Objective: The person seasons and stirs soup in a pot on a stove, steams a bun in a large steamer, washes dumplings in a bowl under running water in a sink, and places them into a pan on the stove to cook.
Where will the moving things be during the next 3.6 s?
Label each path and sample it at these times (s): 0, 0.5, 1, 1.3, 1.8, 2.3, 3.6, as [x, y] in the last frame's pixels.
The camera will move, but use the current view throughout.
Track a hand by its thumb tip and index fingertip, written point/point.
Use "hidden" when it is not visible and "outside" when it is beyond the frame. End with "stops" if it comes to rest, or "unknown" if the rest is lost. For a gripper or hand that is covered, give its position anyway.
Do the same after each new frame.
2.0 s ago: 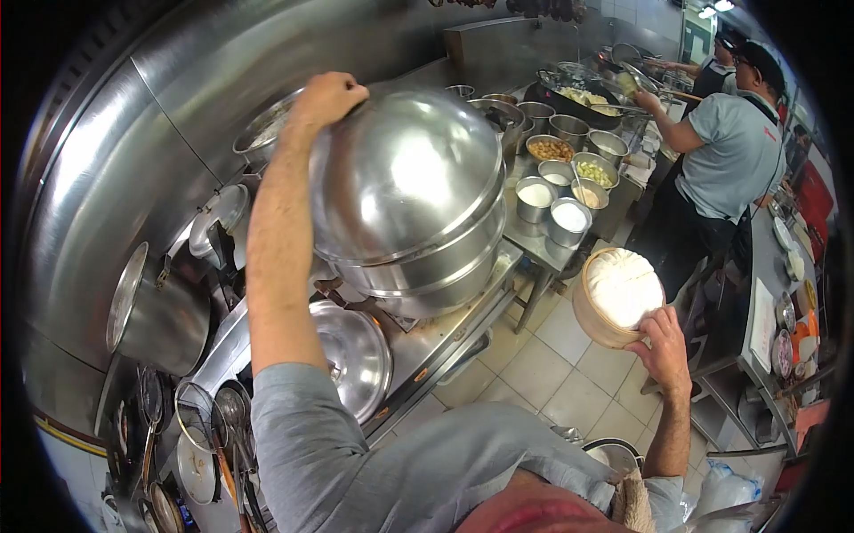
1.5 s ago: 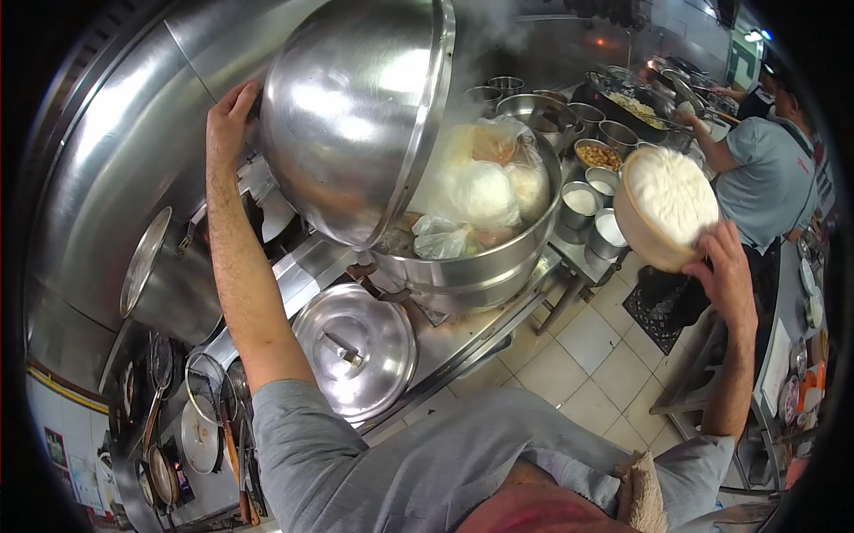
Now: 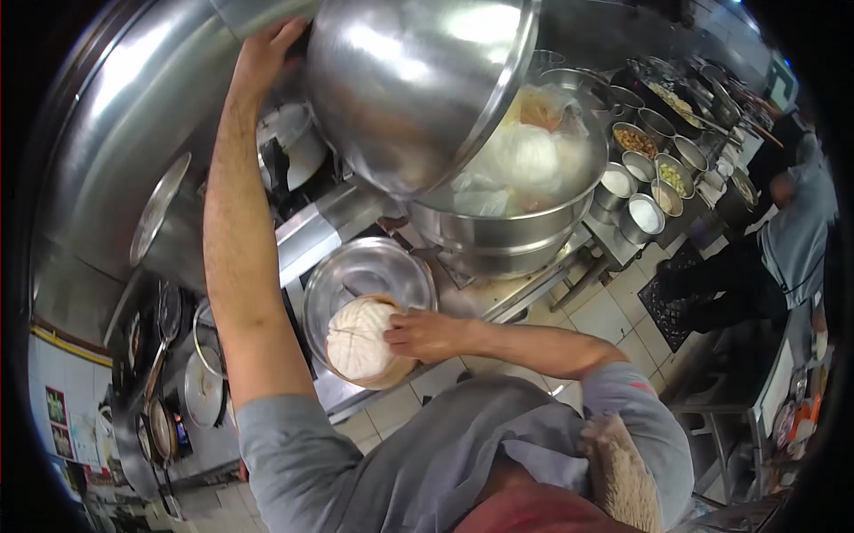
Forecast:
large domed steel steamer lid: [416, 83] [412, 76] [403, 75] [394, 78] [394, 67] [396, 77] [416, 86]
bamboo basket with large white bun: [370, 341] [338, 301] stops
plastic bag of white food: [527, 157] [527, 157] [527, 157] [517, 153] [523, 152] [534, 182] [534, 182]
right hand: [409, 353]/[402, 350] [365, 325]/[362, 320] [564, 143]/[559, 124] [548, 169]/[551, 155] [555, 155]/[555, 147] [603, 118]/[597, 103] [435, 121]/[436, 121]

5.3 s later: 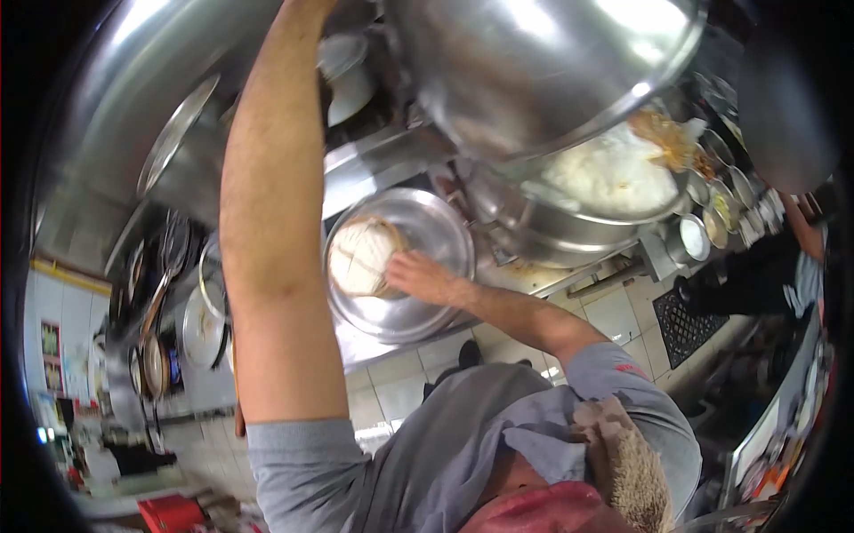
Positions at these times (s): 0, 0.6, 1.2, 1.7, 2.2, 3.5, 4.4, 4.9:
large domed steel steamer lid: [534, 64] [488, 31] [484, 28] [504, 34] [505, 30] [580, 130] hidden hidden
bamboo basket with large white bun: [366, 257] [397, 291] [642, 132] [522, 151] [522, 152] hidden hidden hidden
left hand: outside outside outside outside outside [645, 34]/[616, 21] outside outside
right hand: [401, 284]/[393, 277] [439, 329]/[437, 324] [686, 187]/[682, 175] [526, 144]/[514, 114] [498, 135]/[483, 120] [579, 501]/[590, 500] outside outside

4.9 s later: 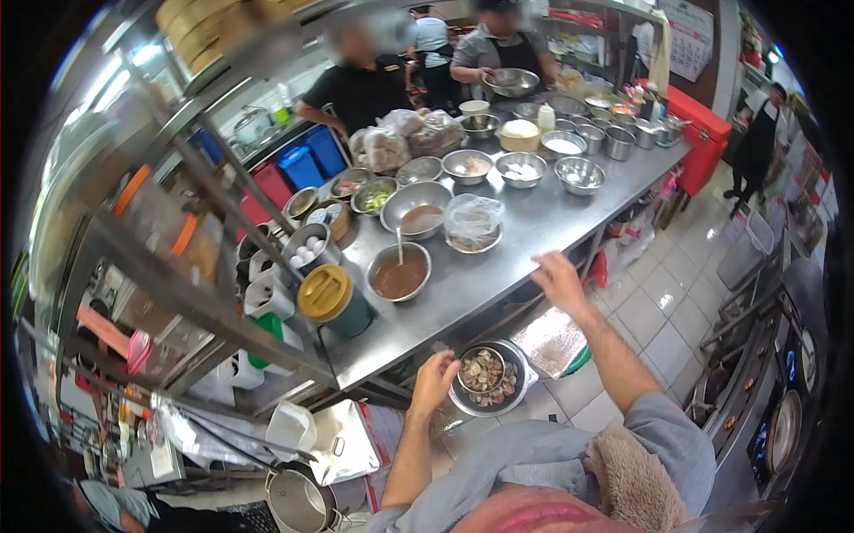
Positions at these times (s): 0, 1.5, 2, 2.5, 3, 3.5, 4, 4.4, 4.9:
bamboo basket with large white bun: [519, 136] [521, 124] [514, 102] [501, 194] outside outside outside hidden hidden
left hand: [458, 364]/[451, 353] [484, 275]/[484, 285] [484, 270]/[485, 279] [490, 338]/[483, 344] outside unknown
right hand: [537, 276]/[535, 261] [529, 139]/[524, 135] [525, 122]/[525, 116] [537, 209]/[535, 196] outside outside outside unknown

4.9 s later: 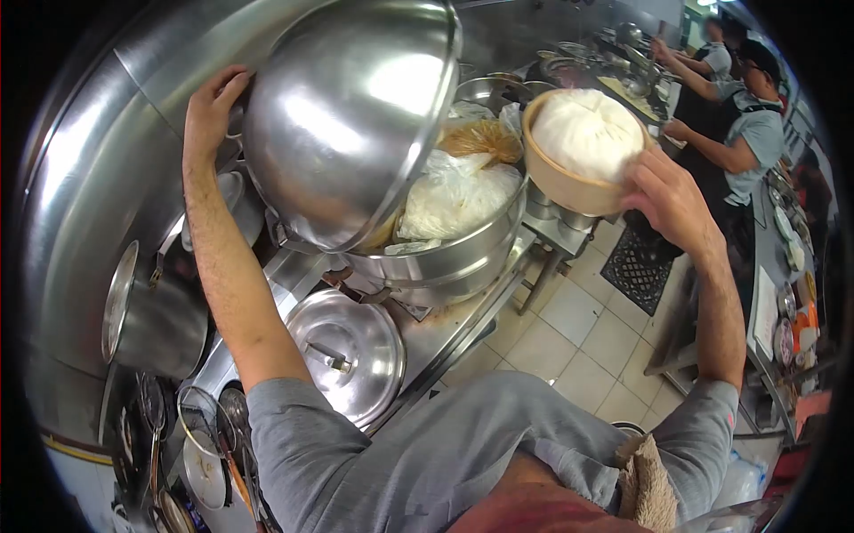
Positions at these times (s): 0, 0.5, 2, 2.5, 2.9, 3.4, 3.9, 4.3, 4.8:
large domed steel steamer lid: [350, 123] [296, 123] [364, 131] [426, 168] [418, 172] stops
bamboo basket with large white bun: [586, 149] [407, 135] hidden hidden hidden hidden hidden hidden hidden
left hand: [245, 77]/[245, 70] [210, 96]/[216, 89] [263, 66]/[262, 61] [397, 75]/[389, 66] [415, 188]/[386, 146] [343, 506]/[326, 490] outside outside outside
right hand: [634, 203]/[637, 183] [444, 153]/[438, 136] [483, 149]/[478, 127] [638, 295]/[643, 281] [601, 402]/[584, 427] outside/[330, 528] outside unknown

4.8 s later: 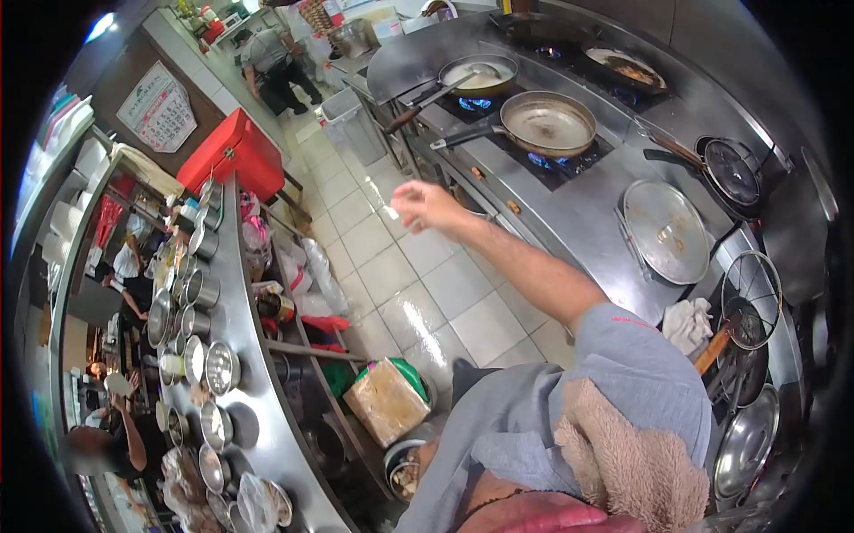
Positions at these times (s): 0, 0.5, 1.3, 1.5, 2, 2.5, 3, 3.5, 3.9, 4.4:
long steel ladle with dark handle: [434, 97] [423, 91] [453, 60] [545, 44] hidden hidden hidden hidden hidden [605, 26]
left hand: [435, 425]/[438, 425] [349, 333]/[354, 335] [368, 284]/[370, 287] [383, 262]/[384, 265] [456, 308]/[456, 305] [455, 299]/[456, 300] [462, 303]/[463, 305] [477, 291]/[474, 295] [442, 293]/[440, 294] [367, 314]/[367, 316]
right hand: [393, 205]/[395, 198] [396, 106]/[429, 107] [434, 93]/[451, 84] [516, 81]/[530, 74] [815, 200]/[820, 197] unknown

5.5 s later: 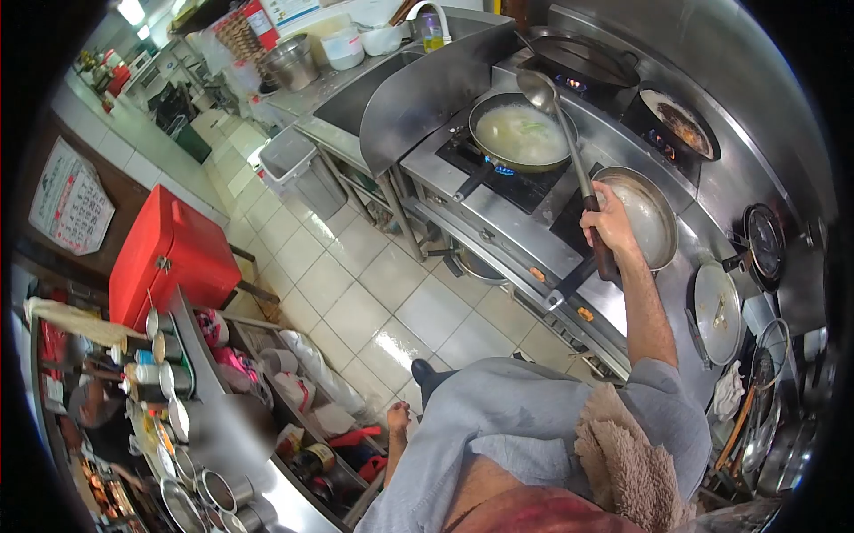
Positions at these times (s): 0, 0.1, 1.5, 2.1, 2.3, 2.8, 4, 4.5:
long steel ladle with dark handle: [572, 157] [574, 166] [536, 191] [525, 206] [522, 210] [539, 209] [504, 180] [513, 196]
left hand: [407, 401]/[407, 401] [394, 381]/[393, 378] [453, 171]/[447, 180] [472, 131]/[492, 113] [479, 137]/[504, 126] [295, 61]/[317, 72] [416, 236]/[420, 239] [408, 259]/[408, 261]
right hand: [586, 221]/[590, 186] [566, 220]/[576, 191] [480, 203]/[506, 193] [416, 226]/[458, 203] [410, 232]/[455, 211] [459, 213]/[495, 201] [434, 196]/[462, 184] [274, 381]/[272, 397]

